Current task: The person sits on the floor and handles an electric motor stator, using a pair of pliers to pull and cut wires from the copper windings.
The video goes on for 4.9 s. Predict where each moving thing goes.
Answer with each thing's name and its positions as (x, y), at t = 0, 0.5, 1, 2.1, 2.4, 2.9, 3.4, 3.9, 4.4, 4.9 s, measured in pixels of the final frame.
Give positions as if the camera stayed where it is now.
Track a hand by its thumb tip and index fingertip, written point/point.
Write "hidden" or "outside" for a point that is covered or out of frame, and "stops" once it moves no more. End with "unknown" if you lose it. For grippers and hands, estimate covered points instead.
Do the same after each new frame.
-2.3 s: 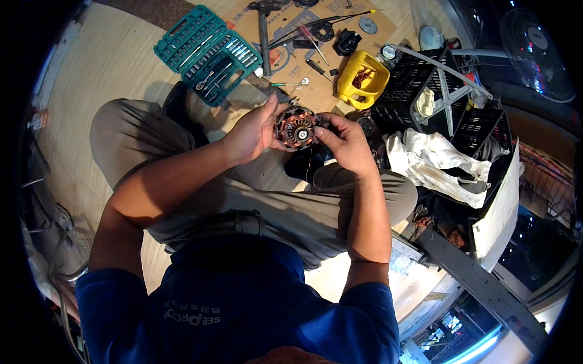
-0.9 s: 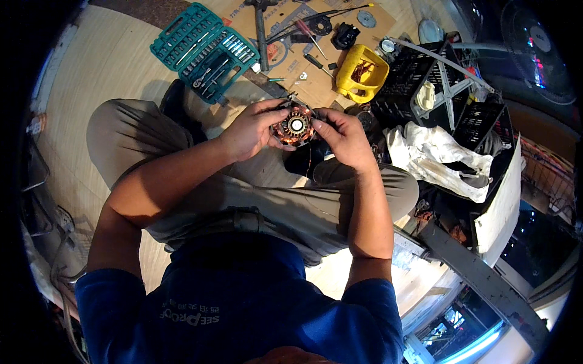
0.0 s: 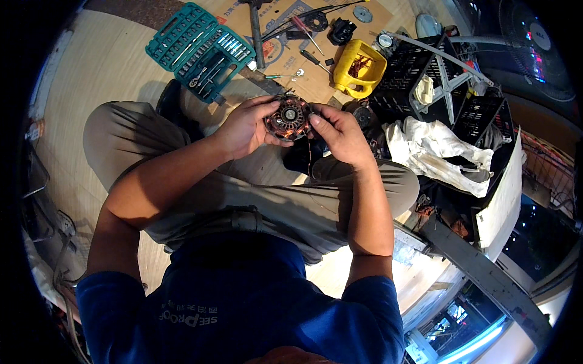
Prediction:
left hand: (276, 100)/(294, 102) (274, 100)/(294, 102) (271, 95)/(295, 100) (270, 93)/(295, 100) (271, 96)/(296, 102) (274, 101)/(297, 98) (275, 105)/(299, 98) (274, 113)/(301, 103) stops
right hand: (311, 119)/(308, 112) (306, 130)/(308, 112) (311, 128)/(310, 108) (310, 126)/(309, 109) (311, 125)/(309, 108) (315, 122)/(312, 103) stops

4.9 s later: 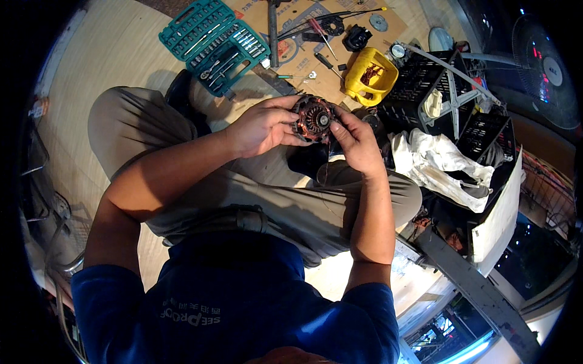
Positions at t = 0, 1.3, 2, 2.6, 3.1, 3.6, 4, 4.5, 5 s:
motor stator with copper windings: (312, 119) (304, 118) (301, 118) (298, 121) stops
left hand: (295, 115)/(315, 107) (288, 99)/(310, 104) (286, 97)/(308, 102) (285, 99)/(302, 96) (285, 100)/(301, 95) (288, 102)/(303, 95) (286, 101)/(305, 97) (286, 101)/(307, 100) (287, 102)/(307, 104)
right hand: (330, 124)/(326, 108) (329, 126)/(324, 112) (321, 138)/(322, 110) (317, 149)/(321, 109) (322, 140)/(322, 109) (324, 138)/(322, 110) stops

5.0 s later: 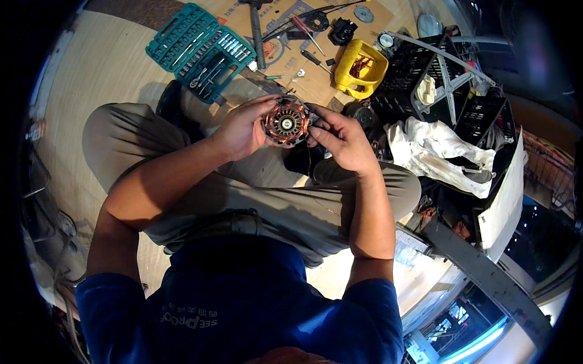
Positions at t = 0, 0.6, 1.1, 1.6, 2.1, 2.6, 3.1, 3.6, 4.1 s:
motor stator with copper windings: (286, 122) (288, 122) (286, 123) (291, 122) (292, 121) (293, 121) (292, 120) (273, 107) (266, 106)
yellow-handled pliers: hidden hidden hidden hidden hidden hidden hidden (300, 94) (288, 97)
left hand: (270, 102)/(291, 102) (271, 104)/(292, 101) (271, 102)/(293, 103) (273, 101)/(297, 104) (273, 102)/(295, 104) (274, 102)/(298, 104) (274, 103)/(296, 103) (255, 91)/(277, 92) (241, 91)/(258, 86)
right hand: (313, 132)/(308, 109) (313, 133)/(308, 111) (311, 136)/(307, 113) (312, 134)/(310, 112) (313, 130)/(310, 111) (313, 128)/(311, 110) (315, 122)/(310, 109) (325, 98)/(329, 96) (286, 112)/(292, 112)

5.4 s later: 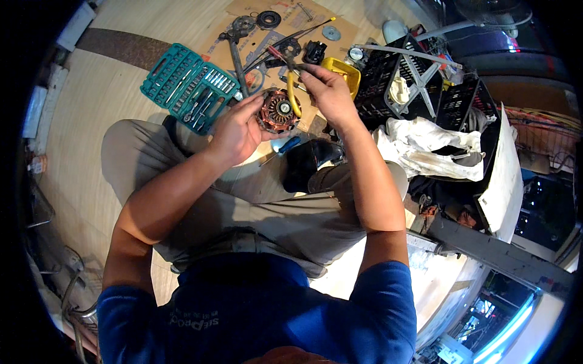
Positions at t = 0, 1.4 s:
motor stator with copper windings: (278, 111) (265, 94)
left hand: (259, 98)/(276, 92) (253, 89)/(261, 69)
right hand: (301, 74)/(298, 70) (317, 110)/(306, 78)

